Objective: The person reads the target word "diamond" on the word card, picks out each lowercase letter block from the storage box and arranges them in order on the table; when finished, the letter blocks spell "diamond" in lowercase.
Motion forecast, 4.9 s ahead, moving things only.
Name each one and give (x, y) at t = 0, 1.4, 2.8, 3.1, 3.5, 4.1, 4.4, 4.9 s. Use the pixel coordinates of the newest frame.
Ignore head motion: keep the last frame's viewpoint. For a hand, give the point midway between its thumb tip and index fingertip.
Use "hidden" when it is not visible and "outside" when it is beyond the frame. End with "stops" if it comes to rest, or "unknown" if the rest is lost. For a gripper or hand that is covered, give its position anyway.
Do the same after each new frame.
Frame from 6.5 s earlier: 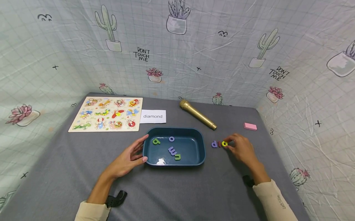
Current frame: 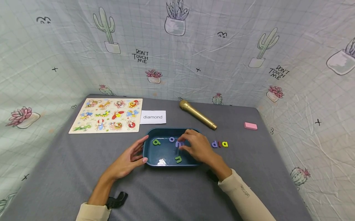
purple letter m block: (180, 144) (212, 137) (231, 143) stops
right hand: (178, 146) (209, 139) (230, 144) (231, 145) (231, 145) (229, 142) (221, 138) (203, 135)

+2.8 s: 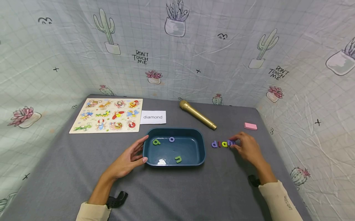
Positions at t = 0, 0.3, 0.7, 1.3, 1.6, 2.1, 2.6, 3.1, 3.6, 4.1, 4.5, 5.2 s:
right hand: (230, 144) (231, 145) (231, 145) (229, 141) (221, 138) (203, 135) (184, 136) (174, 138) (170, 140) (169, 143) (169, 144) (170, 148)

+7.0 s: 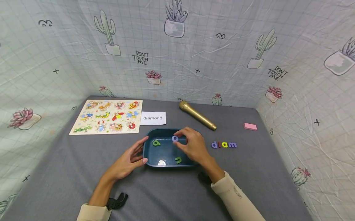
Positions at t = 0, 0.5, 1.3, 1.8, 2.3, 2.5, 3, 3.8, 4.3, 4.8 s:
purple letter o block: (175, 139) (183, 137) (196, 136) (205, 137) (214, 138) (218, 138) (226, 138) (241, 141) (242, 143) (241, 145)
right hand: (173, 140) (181, 139) (195, 138) (203, 138) (213, 139) (217, 139) (226, 139) (240, 141) (241, 143) (240, 146)

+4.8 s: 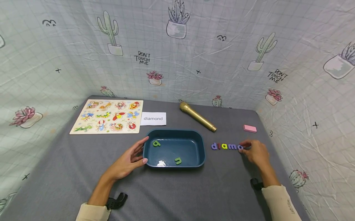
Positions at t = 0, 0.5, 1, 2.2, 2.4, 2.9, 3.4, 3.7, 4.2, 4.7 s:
right hand: (239, 148) (238, 148) (239, 147) (210, 136) (203, 137) (186, 146) (178, 152) (175, 155) stops

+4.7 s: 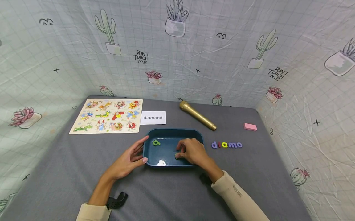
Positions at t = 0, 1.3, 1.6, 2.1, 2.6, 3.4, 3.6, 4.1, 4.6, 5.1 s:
green letter n block: (177, 157) (176, 152) (176, 150) (177, 148) (185, 144) (204, 140) (210, 140) (221, 142) (230, 144) (238, 142)
right hand: (175, 154) (174, 153) (173, 151) (175, 150) (184, 145) (202, 141) (208, 142) (219, 144) (229, 145) (237, 144)

